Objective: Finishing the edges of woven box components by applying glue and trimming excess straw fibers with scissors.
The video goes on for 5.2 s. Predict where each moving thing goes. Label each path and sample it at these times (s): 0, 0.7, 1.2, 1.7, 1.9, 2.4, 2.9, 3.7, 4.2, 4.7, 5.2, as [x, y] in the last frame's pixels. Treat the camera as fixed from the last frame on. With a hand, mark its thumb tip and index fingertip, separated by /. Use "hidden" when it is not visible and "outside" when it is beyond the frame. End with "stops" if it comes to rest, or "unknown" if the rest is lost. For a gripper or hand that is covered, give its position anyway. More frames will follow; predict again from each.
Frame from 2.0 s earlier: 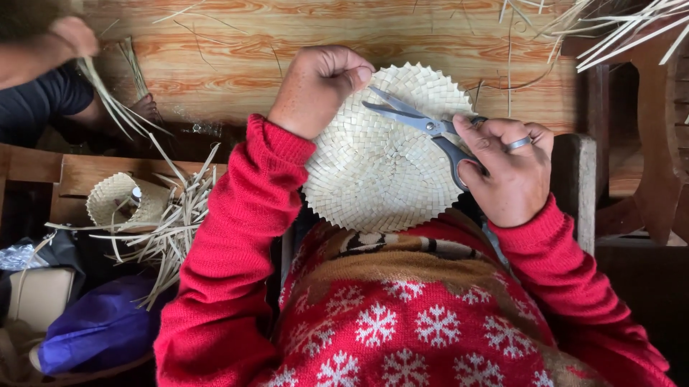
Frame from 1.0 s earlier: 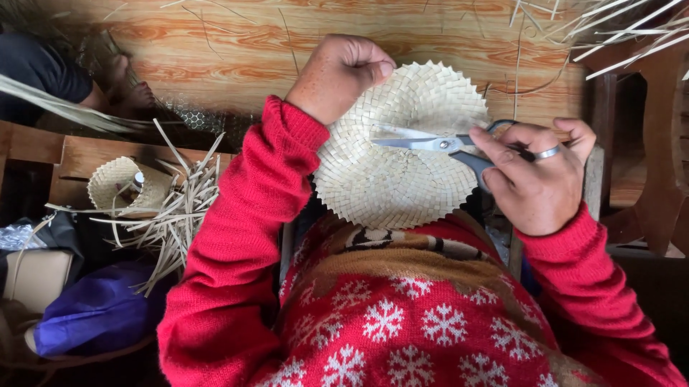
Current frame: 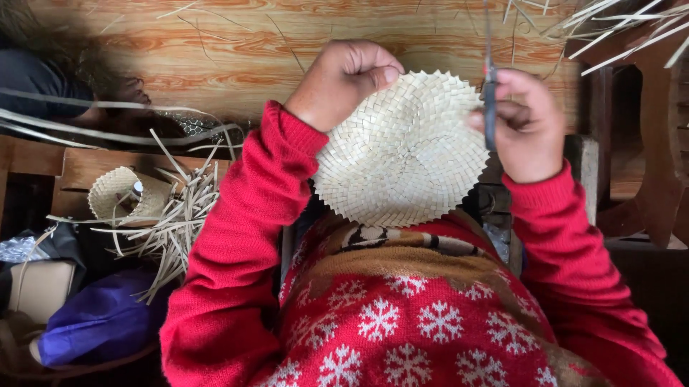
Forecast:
gray-handled scissors: [490, 71] [491, 68] [460, 88] [452, 134] [455, 135] [454, 132] [453, 138] [577, 86] [523, 117] [499, 135] [491, 139]
left hand: [396, 76]/[402, 74] [349, 134]/[369, 133] [371, 115]/[360, 83] [389, 111]/[380, 90] [388, 110]/[379, 90] [386, 107]/[376, 98] [381, 112]/[375, 104] [350, 99]/[341, 82] [352, 98]/[348, 52] [411, 68]/[396, 68] [414, 81]/[407, 70]
right hand: [469, 116]/[493, 80] [468, 118]/[491, 79] [492, 104]/[498, 82] [499, 134]/[481, 125] [505, 130]/[482, 127] [506, 126]/[479, 121] [499, 124]/[477, 130] [534, 137]/[572, 92] [467, 168]/[496, 121] [522, 153]/[528, 118] [537, 149]/[519, 129]

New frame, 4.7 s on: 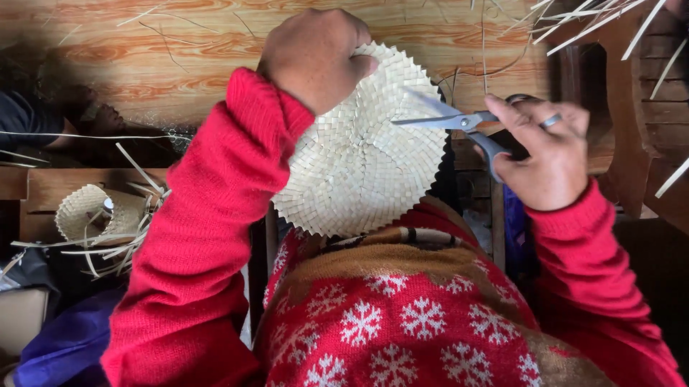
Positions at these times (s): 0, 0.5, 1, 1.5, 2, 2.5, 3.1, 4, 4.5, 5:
gray-handled scissors: [466, 123] [459, 127] [442, 149] [436, 149] [433, 153] [449, 149] [428, 157] [435, 166] [432, 169] [449, 155]
left hand: [371, 62]/[357, 63] [376, 75]/[369, 64] [373, 75]/[366, 68] [376, 77]/[366, 72] [377, 78]/[364, 75] [370, 76]/[361, 66] [370, 75]/[354, 74] [368, 77]/[358, 65] [369, 78]/[361, 64] [369, 76]/[360, 59]
right hand: [491, 138]/[492, 103] [504, 133]/[485, 115] [483, 154]/[463, 135] [471, 158]/[454, 137] [474, 160]/[451, 139] [479, 164]/[472, 134] [461, 171]/[446, 146] [481, 169]/[457, 154] [478, 172]/[450, 156] [490, 161]/[472, 138]

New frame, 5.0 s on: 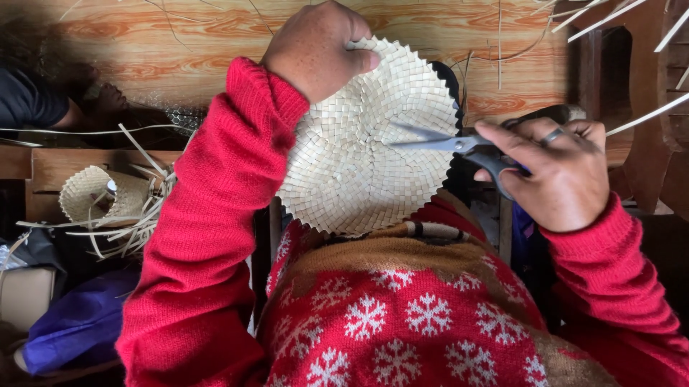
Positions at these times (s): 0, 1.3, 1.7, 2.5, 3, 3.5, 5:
round woven straw disc: [367, 137] [367, 135] [368, 136] [387, 116] [382, 82] [353, 77] [360, 83]
gray-handled scissors: [460, 145] [434, 162] [444, 147] [528, 70] [514, 70] [518, 79] hidden
left hand: [378, 60]/[369, 42] [377, 59]/[366, 38] [379, 61]/[369, 43] [294, 95]/[325, 91] [291, 93]/[280, 50] [300, 103]/[294, 88] [256, 98]/[201, 49]
right hand: [502, 152]/[485, 128] [483, 164]/[451, 148] [487, 158]/[468, 133] [513, 102]/[484, 90] [452, 116]/[482, 73] [485, 118]/[501, 90] [429, 80]/[450, 80]

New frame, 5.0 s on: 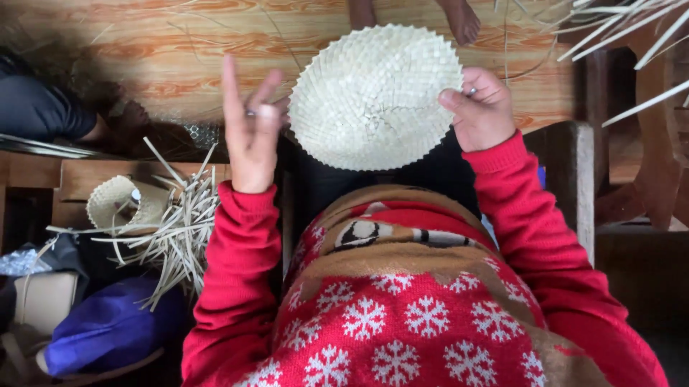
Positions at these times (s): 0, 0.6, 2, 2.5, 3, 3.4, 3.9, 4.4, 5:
round woven straw disc: [376, 98] [365, 143] [373, 144] [371, 114] [368, 86] [350, 109] [368, 115] [369, 121] [373, 116]
left hand: [280, 110]/[232, 64] [319, 111]/[325, 116] [342, 138]/[336, 127] [314, 123]/[305, 119] [304, 117]/[308, 111] [293, 112]/[299, 116] [337, 150]/[325, 132] [315, 132]/[315, 119] [304, 84]/[311, 85]
right hand: [442, 95]/[462, 96] [398, 105]/[408, 116] [408, 113]/[409, 108] [421, 119]/[428, 101] [420, 123]/[427, 107] [389, 148]/[390, 136] [427, 113]/[424, 109] [433, 108]/[429, 112] [439, 81]/[437, 94]

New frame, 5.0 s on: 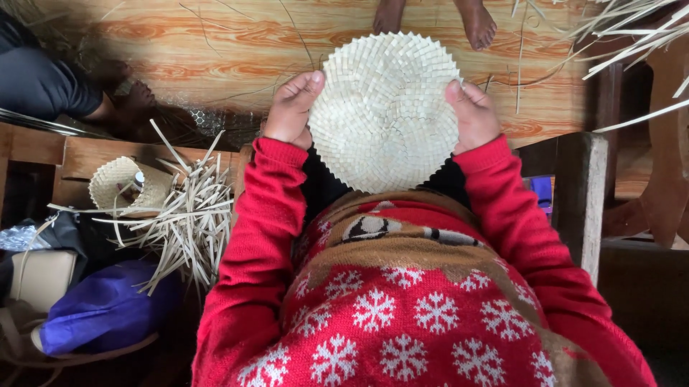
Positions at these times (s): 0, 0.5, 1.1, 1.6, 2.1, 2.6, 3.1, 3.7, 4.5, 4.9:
round woven straw disc: [385, 113] [376, 99] [356, 136] [362, 131] [371, 125] [380, 116] [445, 120] [448, 121] [430, 105] [412, 133]
left hand: [318, 76]/[325, 77] [305, 113]/[325, 125] [378, 130]/[363, 94] [338, 99]/[320, 81] [375, 183]/[331, 117] [356, 145]/[309, 98] [397, 96]/[395, 88] [382, 111]/[386, 98] [389, 81]/[387, 71] [377, 116]/[373, 108]
right hand: [454, 82]/[451, 95] [439, 112]/[430, 116] [393, 131]/[396, 131] [405, 127]/[403, 128] [427, 114]/[415, 114] [415, 140]/[413, 115] [535, 79]/[529, 69] [501, 122]/[509, 116] [474, 141]/[476, 120] [458, 142]/[465, 117]

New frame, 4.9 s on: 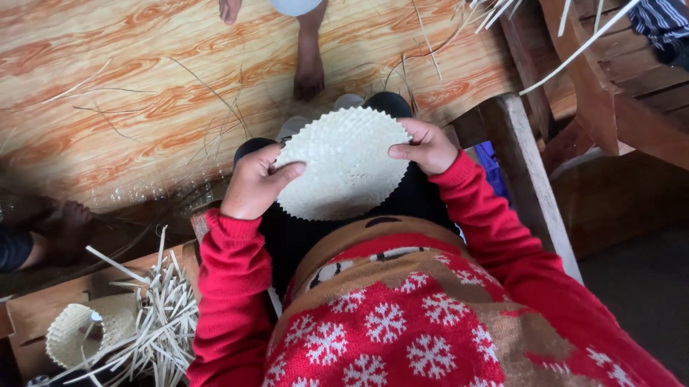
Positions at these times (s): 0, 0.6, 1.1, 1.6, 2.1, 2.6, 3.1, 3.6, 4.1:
round woven straw disc: [342, 163] [329, 147] [321, 134] [315, 126] [290, 109] [316, 123] [308, 113] [314, 112] [315, 116]
gray-handled scissors: [451, 167] [451, 167] [451, 167] [451, 167] [451, 167] [459, 166] [460, 154] [364, 159] [357, 155]
left hand: [301, 166]/[294, 159] [275, 144]/[279, 145] [250, 144]/[263, 145] [258, 154]/[259, 156] [270, 162]/[277, 149] [292, 171]/[290, 152] [281, 180]/[272, 155] stops
right hand: [391, 151]/[386, 125] [377, 147]/[371, 129] [379, 146]/[374, 130] [366, 162]/[360, 140] [465, 156]/[462, 151] [472, 196]/[470, 182] [469, 180]/[476, 156] [400, 174]/[387, 148] [393, 171]/[377, 147]

